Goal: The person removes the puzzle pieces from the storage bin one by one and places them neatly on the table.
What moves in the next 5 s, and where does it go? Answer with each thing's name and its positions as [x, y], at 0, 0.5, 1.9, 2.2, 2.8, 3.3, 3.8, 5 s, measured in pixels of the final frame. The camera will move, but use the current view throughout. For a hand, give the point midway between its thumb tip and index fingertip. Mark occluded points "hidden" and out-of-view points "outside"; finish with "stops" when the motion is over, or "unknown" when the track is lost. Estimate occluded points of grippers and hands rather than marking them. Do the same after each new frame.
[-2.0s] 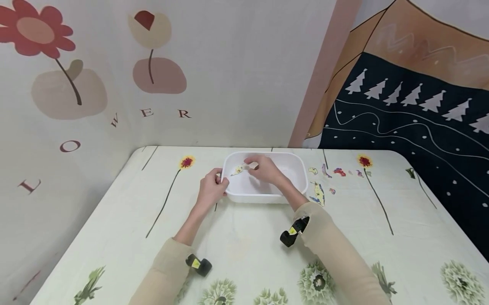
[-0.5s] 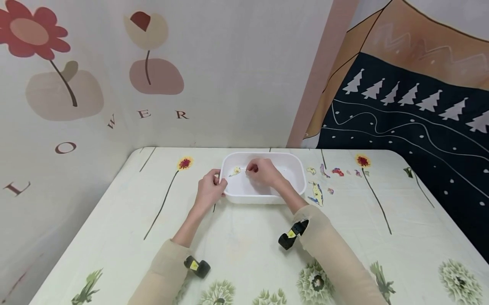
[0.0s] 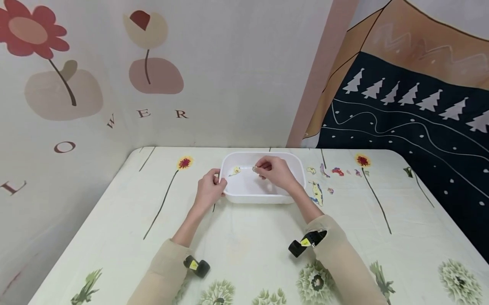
small green puzzle piece: [255, 168] [274, 169] [338, 180] [341, 188] stops
right hand: [249, 170] [268, 169] [333, 181] [337, 188] [340, 190] [336, 181] [317, 173] [258, 168]

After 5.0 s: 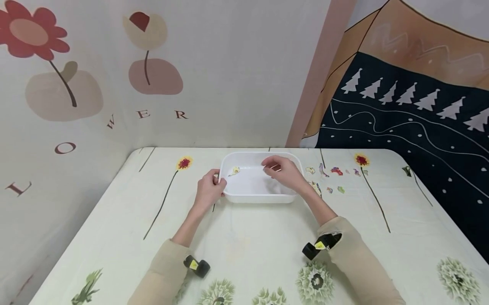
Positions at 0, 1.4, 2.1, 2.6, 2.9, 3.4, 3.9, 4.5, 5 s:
pale yellow puzzle piece with stem: [235, 171] [237, 175] [236, 176] [241, 170] [244, 169] [259, 161] [280, 157] [308, 161] [328, 171]
right hand: [257, 168] [229, 178] [231, 178] [230, 175] [236, 172] [250, 163] [273, 156] [301, 158] [325, 170]

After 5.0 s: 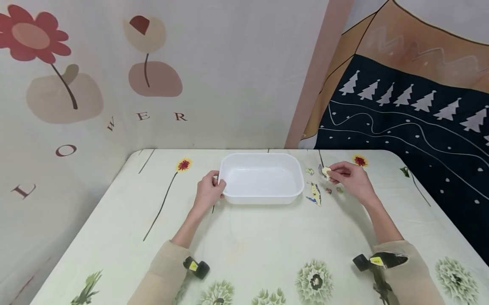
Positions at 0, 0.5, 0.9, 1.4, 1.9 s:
pale yellow puzzle piece with stem: [326, 172] [343, 184] [350, 188] stops
right hand: [324, 171] [341, 183] [348, 188] [350, 189] [352, 187]

